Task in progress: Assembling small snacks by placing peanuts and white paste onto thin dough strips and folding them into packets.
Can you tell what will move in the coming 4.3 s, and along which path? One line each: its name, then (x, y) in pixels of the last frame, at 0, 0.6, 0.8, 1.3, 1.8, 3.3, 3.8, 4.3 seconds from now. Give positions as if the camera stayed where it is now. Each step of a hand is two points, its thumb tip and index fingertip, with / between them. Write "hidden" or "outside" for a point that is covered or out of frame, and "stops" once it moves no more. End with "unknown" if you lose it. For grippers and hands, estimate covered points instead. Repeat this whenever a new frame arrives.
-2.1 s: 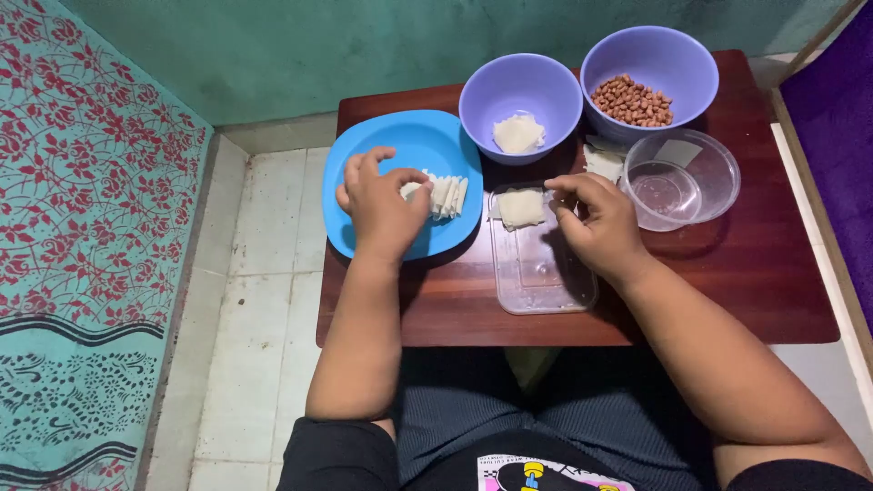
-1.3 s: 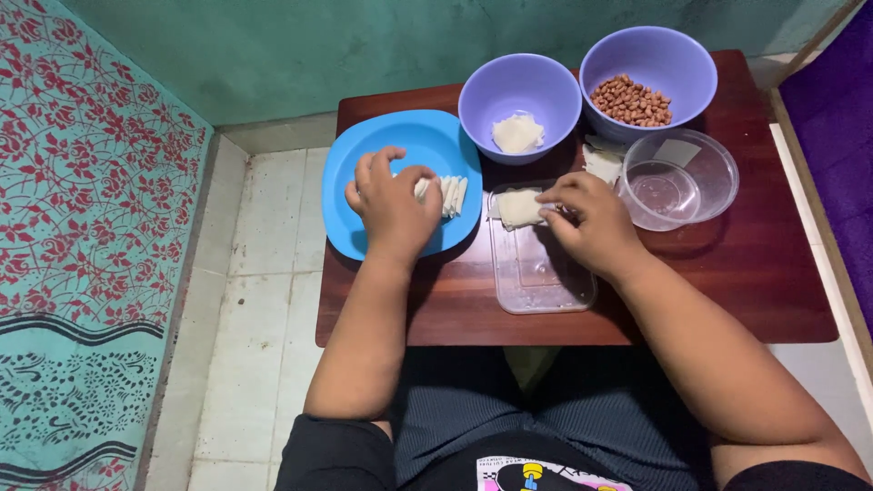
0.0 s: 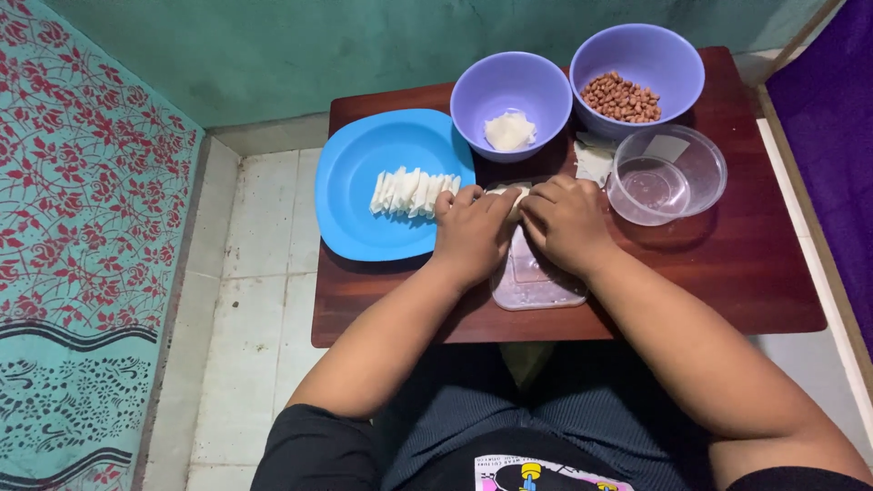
left hand: (505, 223)/(518, 189) (506, 221)/(515, 187) (503, 223)/(514, 187) (511, 214)/(514, 208) (512, 213)/(510, 208) (510, 220)/(514, 213) stops
right hand: (523, 212)/(522, 208) (518, 215)/(518, 205) (521, 209)/(524, 202) (530, 208)/(530, 211) (552, 188)/(544, 185) (532, 218)/(530, 213) (528, 219)/(525, 218) (525, 221)/(524, 217)

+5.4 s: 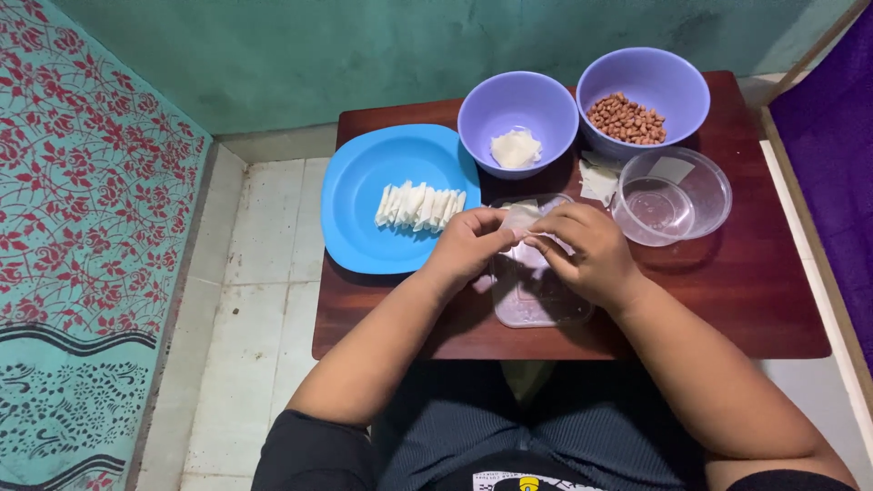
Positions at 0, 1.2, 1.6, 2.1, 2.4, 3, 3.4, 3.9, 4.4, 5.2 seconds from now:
right hand: (531, 233)/(532, 229) (535, 228)/(535, 228) (535, 228)/(538, 224) (538, 226)/(543, 221) (536, 227)/(539, 224) (536, 223)/(534, 221) (534, 224)/(531, 226) (534, 224)/(538, 220) (531, 223)/(533, 217) (628, 185)/(655, 202)

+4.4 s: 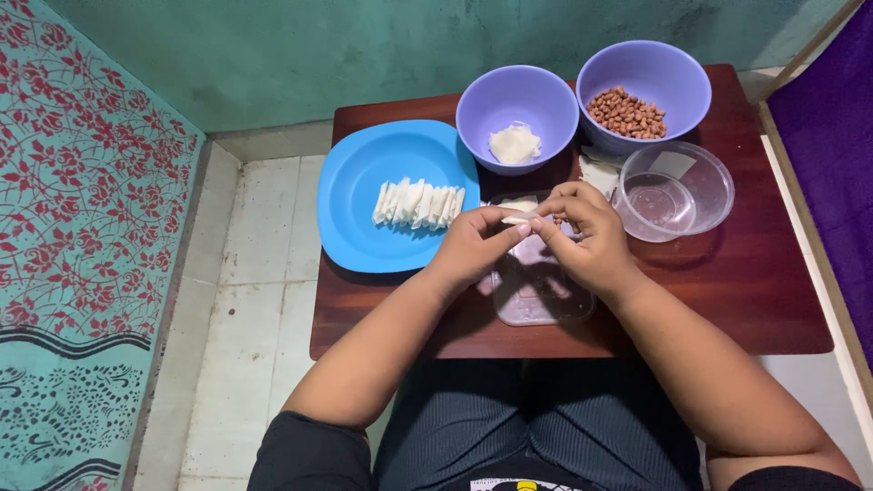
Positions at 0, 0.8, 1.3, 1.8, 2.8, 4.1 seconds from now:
left hand: (524, 232)/(526, 221) (522, 226)/(523, 234) (518, 229)/(514, 236) (516, 229)/(514, 235) (518, 226)/(516, 231) (526, 235)/(525, 214)
right hand: (530, 222)/(532, 216) (627, 183)/(655, 200) (541, 255)/(534, 212) (543, 251)/(540, 206) (545, 223)/(535, 210) (532, 227)/(532, 225)

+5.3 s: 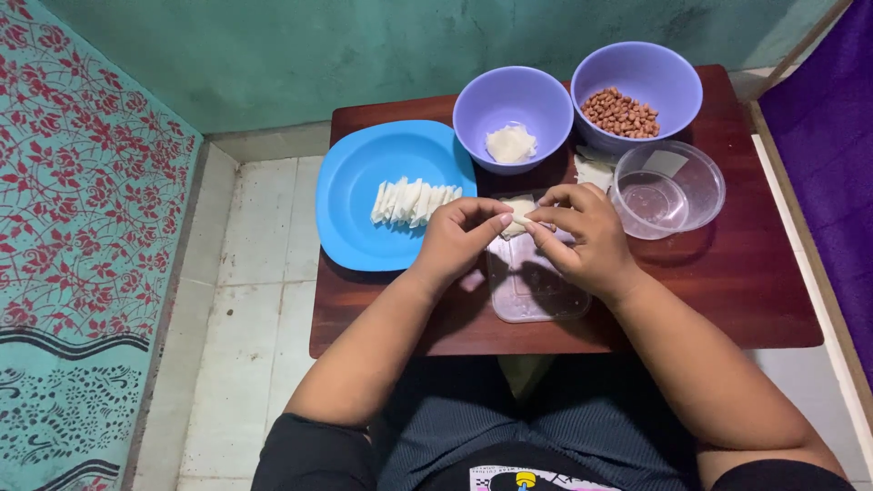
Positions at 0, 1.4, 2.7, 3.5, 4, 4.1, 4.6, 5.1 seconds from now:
thin white dough wrapper: (517, 220) (508, 228) (511, 219) (405, 176) (417, 187) (417, 187) hidden hidden
left hand: (505, 226)/(507, 213) (515, 238)/(512, 198) (508, 233)/(508, 205) (405, 187)/(402, 176) (410, 203)/(411, 197) (412, 203)/(412, 197) (410, 202)/(410, 200) (404, 197)/(403, 195)
right hand: (529, 223)/(529, 221) (523, 231)/(522, 227) (520, 232)/(522, 228) (514, 232)/(513, 215) (513, 233)/(514, 214) (513, 232)/(514, 214) (514, 229)/(515, 212) (540, 217)/(526, 203)

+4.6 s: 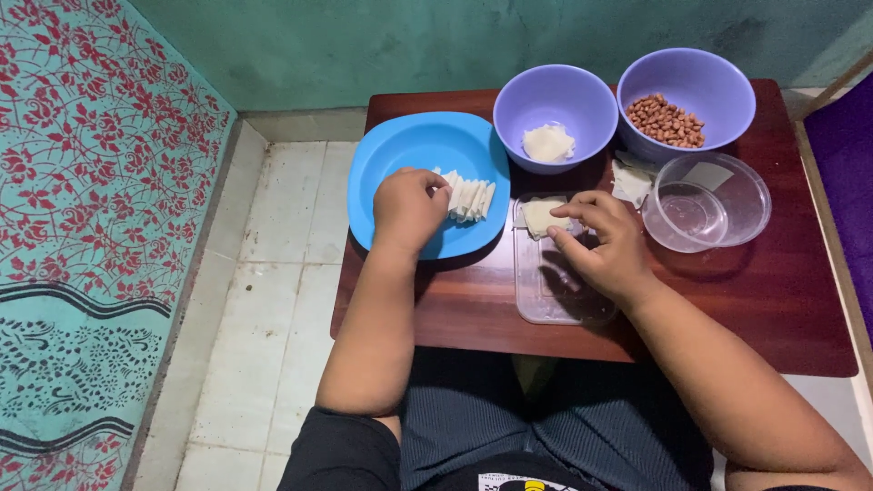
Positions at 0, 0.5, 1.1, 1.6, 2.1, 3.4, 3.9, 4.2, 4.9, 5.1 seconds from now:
thin white dough wrapper: (543, 215) (543, 215) (543, 215) (543, 215) (547, 217) (555, 214) (554, 210) (534, 189) (534, 197) (541, 199)
left hand: (443, 193)/(443, 190) (439, 187)/(438, 185) (445, 188)/(440, 193) (426, 155)/(424, 148) (533, 230)/(539, 216) (548, 216)/(547, 214) (547, 223)/(545, 214) (529, 203)/(529, 187) (527, 202)/(532, 192) (535, 204)/(534, 197)
right hand: (549, 229)/(552, 211) (575, 219)/(563, 203) (569, 218)/(563, 201) (579, 218)/(568, 201) (558, 238)/(558, 231) (563, 213)/(565, 224) (573, 212)/(567, 224) (554, 233)/(555, 220) (610, 203)/(592, 191) (601, 220)/(597, 215)

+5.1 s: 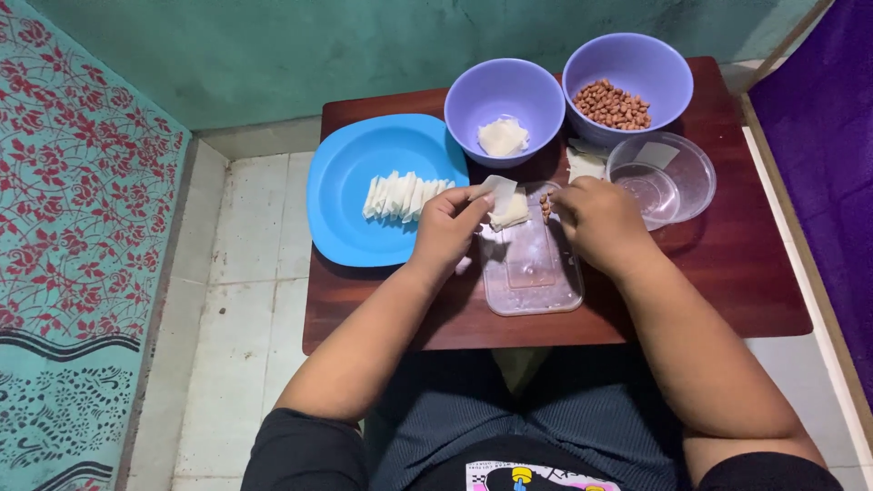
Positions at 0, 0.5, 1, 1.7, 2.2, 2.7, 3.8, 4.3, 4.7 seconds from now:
thin white dough wrapper: (498, 192) (502, 199) (520, 204) (512, 205) (510, 208) (510, 213) stops
peanut: hidden (546, 212) (535, 216) (519, 224) (517, 225) hidden hidden hidden hidden
left hand: (491, 198)/(491, 191) (496, 205)/(493, 195) (507, 214)/(513, 198) (513, 222)/(513, 200) (510, 225)/(511, 204) (508, 228)/(511, 208) stops
right hand: (559, 208)/(556, 203) (547, 218)/(553, 220) (535, 218)/(539, 209) (530, 225)/(527, 218) (525, 227)/(524, 224) (521, 229)/(519, 226) (522, 230)/(522, 225) (525, 224)/(525, 222) (524, 223)/(524, 223)

